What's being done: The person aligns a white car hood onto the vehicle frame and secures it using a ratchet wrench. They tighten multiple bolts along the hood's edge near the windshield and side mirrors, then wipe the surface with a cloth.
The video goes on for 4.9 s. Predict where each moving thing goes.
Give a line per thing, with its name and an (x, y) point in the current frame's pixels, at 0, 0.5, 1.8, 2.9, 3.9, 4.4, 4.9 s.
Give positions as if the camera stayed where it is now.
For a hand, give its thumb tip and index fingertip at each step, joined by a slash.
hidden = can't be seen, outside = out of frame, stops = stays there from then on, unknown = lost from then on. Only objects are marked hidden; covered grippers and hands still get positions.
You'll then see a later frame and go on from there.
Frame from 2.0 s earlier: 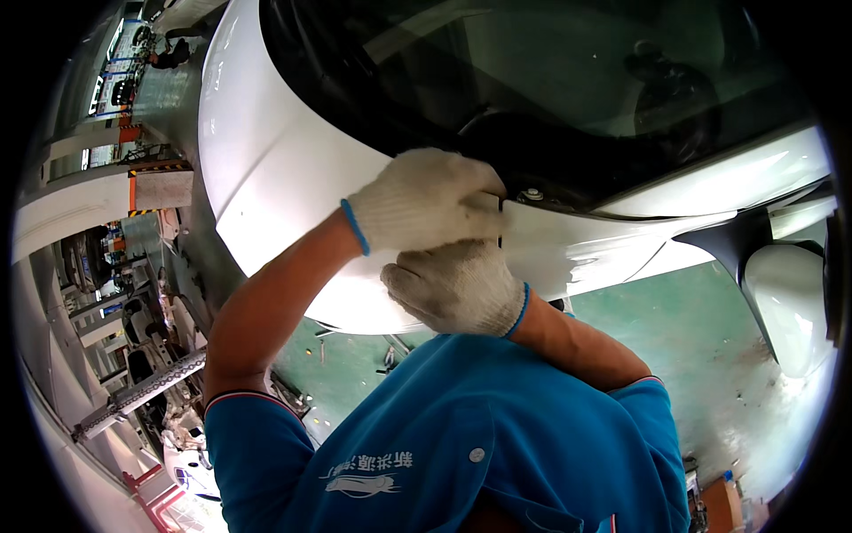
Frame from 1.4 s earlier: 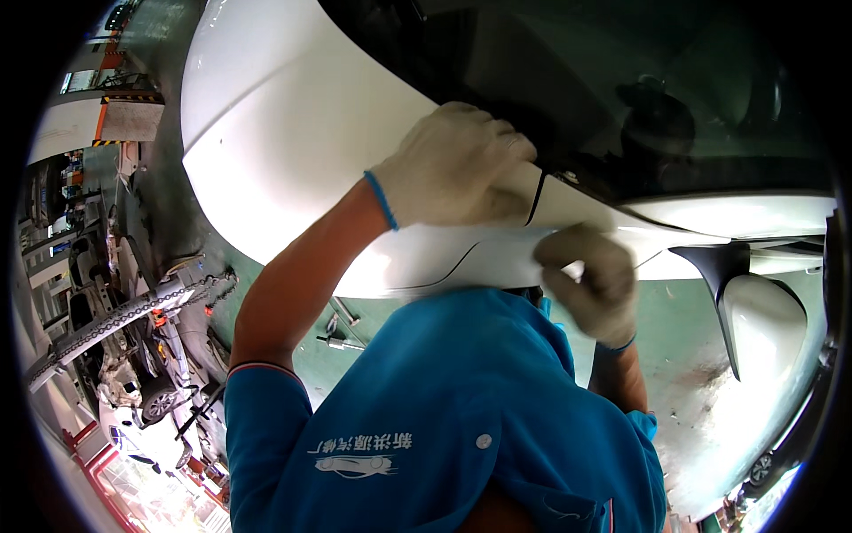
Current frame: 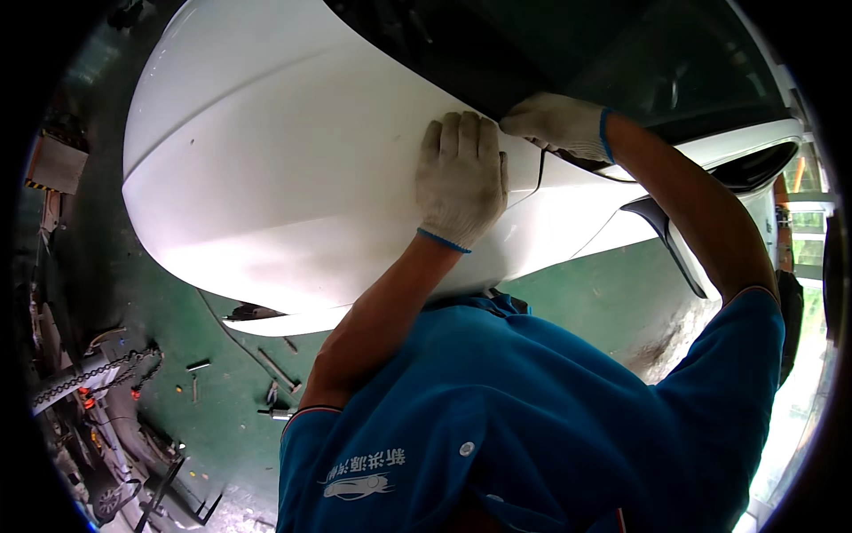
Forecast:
left hand: (499, 153)/(491, 121) (502, 150)/(493, 117) (523, 177)/(522, 146) (499, 149)/(488, 120) (510, 128)/(494, 130) (530, 252)/(528, 231) (381, 495)/(380, 498)
right hand: (502, 130)/(512, 146) (525, 127)/(523, 120) (547, 343)/(540, 342) (577, 337)/(581, 338) (537, 365)/(534, 365) (538, 371)/(539, 373) (538, 342)/(537, 345)

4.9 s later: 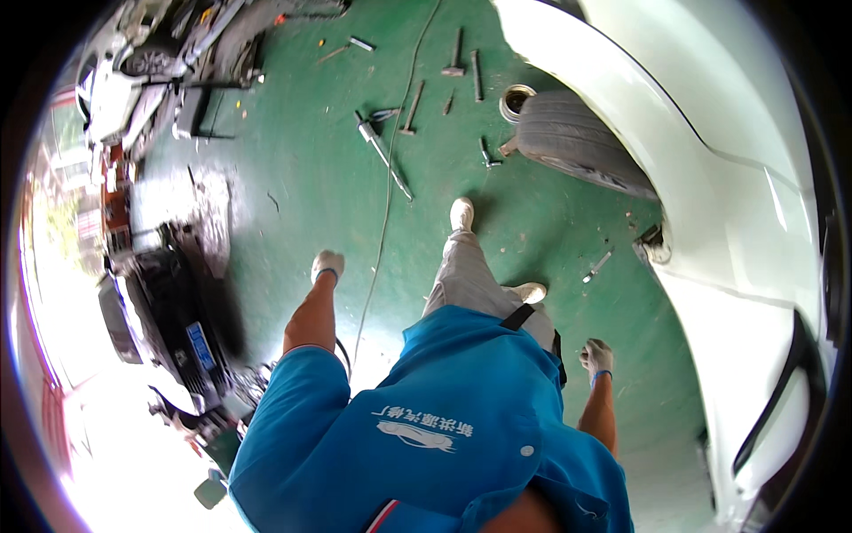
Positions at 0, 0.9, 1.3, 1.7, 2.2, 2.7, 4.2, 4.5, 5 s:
ratchet wrench with green handle: (486, 153) (475, 166) (484, 157) (557, 205) (700, 341) (778, 268) hidden hidden hidden
left hand: (342, 260)/(336, 261) (484, 219)/(472, 207) (480, 205)/(479, 185) (529, 232)/(540, 210) (659, 283)/(684, 286) (728, 243)/(748, 256) (802, 201)/(803, 188) (797, 205)/(801, 186) (805, 215)/(812, 200)
right hand: (589, 343)/(586, 343) (477, 172)/(479, 175) (489, 187)/(491, 188) (553, 231)/(545, 218) (680, 298)/(650, 300) (757, 265)/(735, 252) unknown

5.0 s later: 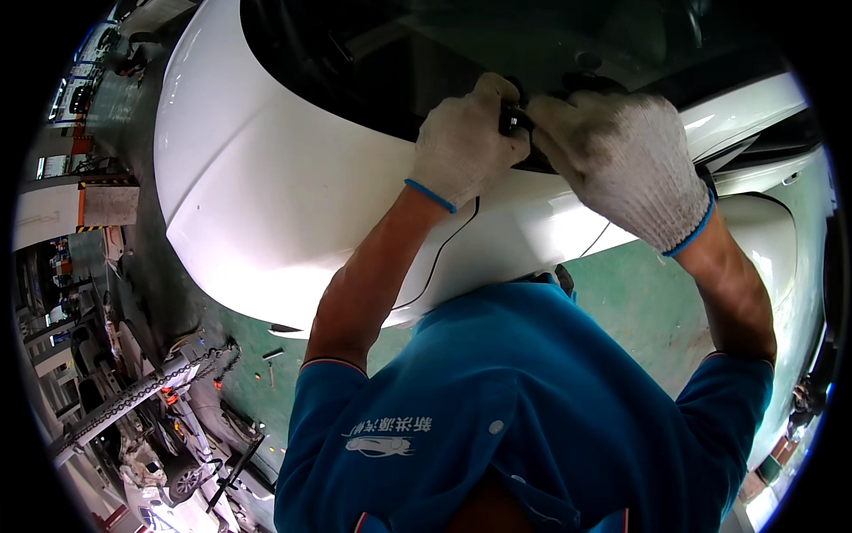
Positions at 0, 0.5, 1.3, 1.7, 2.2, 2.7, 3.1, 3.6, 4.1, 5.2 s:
ratchet wrench with green handle: (520, 121) (541, 116) (502, 111) (511, 118) (538, 121) (536, 122) (540, 120) (545, 119) (534, 122) (562, 148)
left hand: (518, 133)/(501, 99) (517, 130)/(496, 98) (521, 127)/(494, 103) (524, 131)/(501, 107) (518, 137)/(501, 106) (515, 138)/(496, 103) (505, 136)/(499, 102) (509, 136)/(495, 104) (513, 128)/(510, 81) (497, 148)/(502, 104)
right hand: (546, 133)/(552, 113) (582, 133)/(578, 105) (557, 128)/(534, 99) (544, 127)/(535, 109) (581, 138)/(566, 114) (581, 150)/(571, 134) (527, 148)/(517, 134) (591, 137)/(573, 100) (541, 131)/(531, 124) (565, 116)/(545, 123)

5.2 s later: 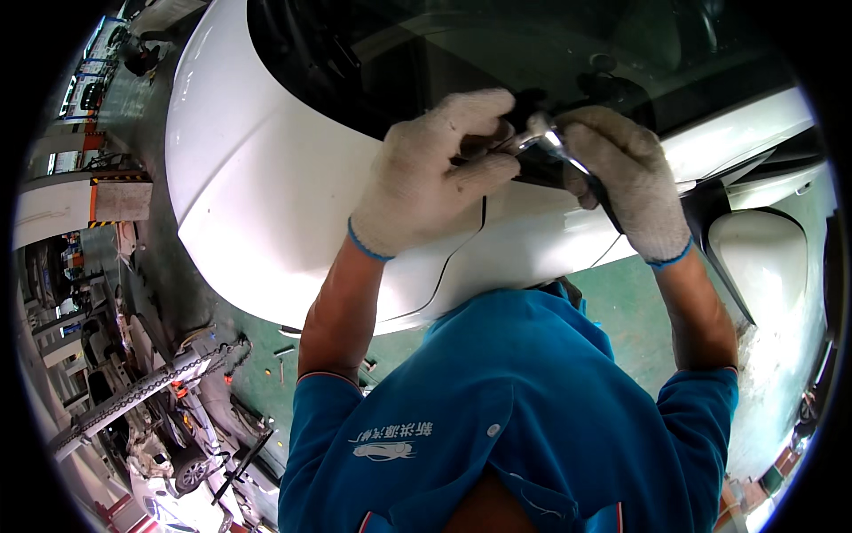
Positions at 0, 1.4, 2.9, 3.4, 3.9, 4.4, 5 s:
ratchet wrench with green handle: (572, 163) (646, 199) (513, 273) (513, 269) (533, 267) (655, 188) (516, 268)
left hand: (505, 161)/(510, 116) (487, 144)/(486, 155) (493, 156)/(487, 170) (491, 200)/(482, 199) (528, 280)/(521, 243) (451, 192)/(446, 159) (505, 190)/(487, 197)
right hand: (576, 129)/(555, 135) (656, 178)/(629, 172) (486, 281)/(489, 266) (482, 276)/(484, 260) (499, 274)/(494, 257) (637, 202)/(631, 183) (493, 272)/(495, 257)

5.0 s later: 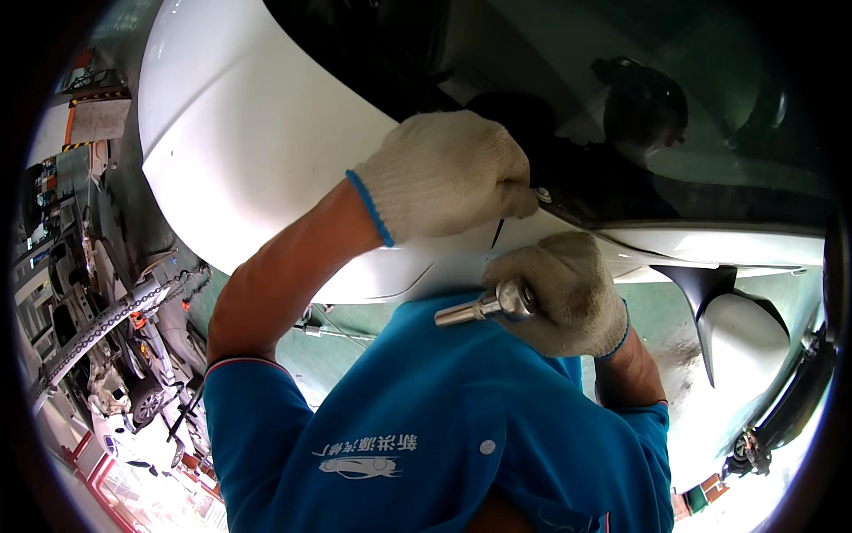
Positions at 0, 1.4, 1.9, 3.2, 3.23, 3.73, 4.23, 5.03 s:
ratchet wrench with green handle: (511, 301) (606, 159) (573, 143) (573, 149) (593, 168) (596, 170) (525, 188) (588, 225)
left hand: (519, 200)/(494, 198) (521, 262)/(532, 243) (521, 268)/(533, 247) (526, 261)/(542, 244) (525, 262)/(542, 246) (530, 269)/(543, 249) (519, 260)/(537, 246) (531, 260)/(544, 245)
right hand: (485, 298)/(492, 283) (623, 185)/(609, 117) (629, 163)/(581, 116) (635, 235)/(600, 202) (629, 240)/(599, 205) (595, 272)/(622, 240) (465, 214)/(517, 195) (528, 238)/(560, 220)

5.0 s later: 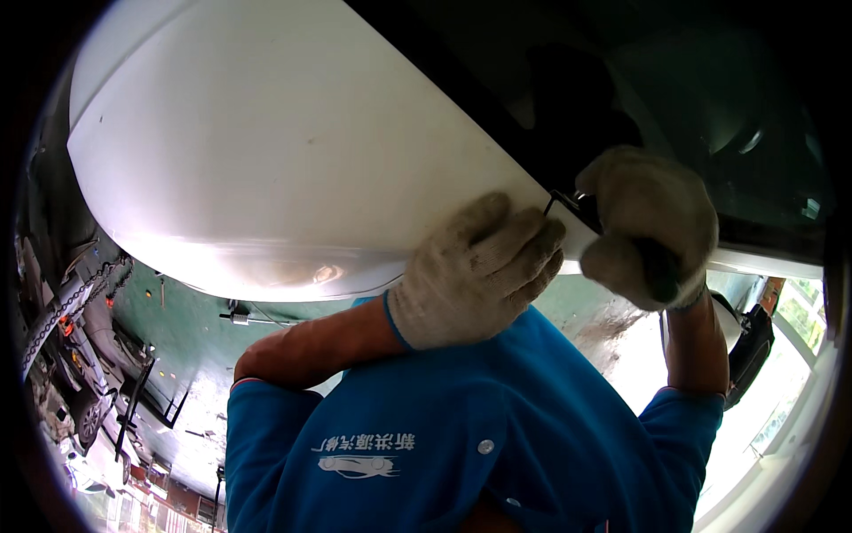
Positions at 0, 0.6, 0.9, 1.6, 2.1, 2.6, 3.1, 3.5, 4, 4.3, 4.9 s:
ratchet wrench with green handle: (642, 247) (639, 204) (650, 225) (632, 186) (662, 202) (648, 189) (627, 180) (614, 162) (617, 164) (624, 172) (603, 154)
left hand: (524, 255)/(539, 241) (533, 260)/(549, 251) (536, 262)/(549, 252) (534, 263)/(550, 254) (526, 263)/(541, 254) (525, 271)/(538, 252) (526, 262)/(539, 233) (524, 265)/(536, 242) (525, 258)/(540, 237) (531, 259)/(553, 240) (538, 255)/(556, 237)
right hand: (580, 250)/(612, 236) (609, 276)/(633, 245) (611, 265)/(634, 249) (620, 251)/(630, 197) (677, 251)/(687, 209) (670, 226)/(666, 190) (653, 215)/(648, 180) (652, 206)/(638, 172) (648, 234)/(638, 195) (663, 217)/(646, 175) (644, 223)/(635, 194)

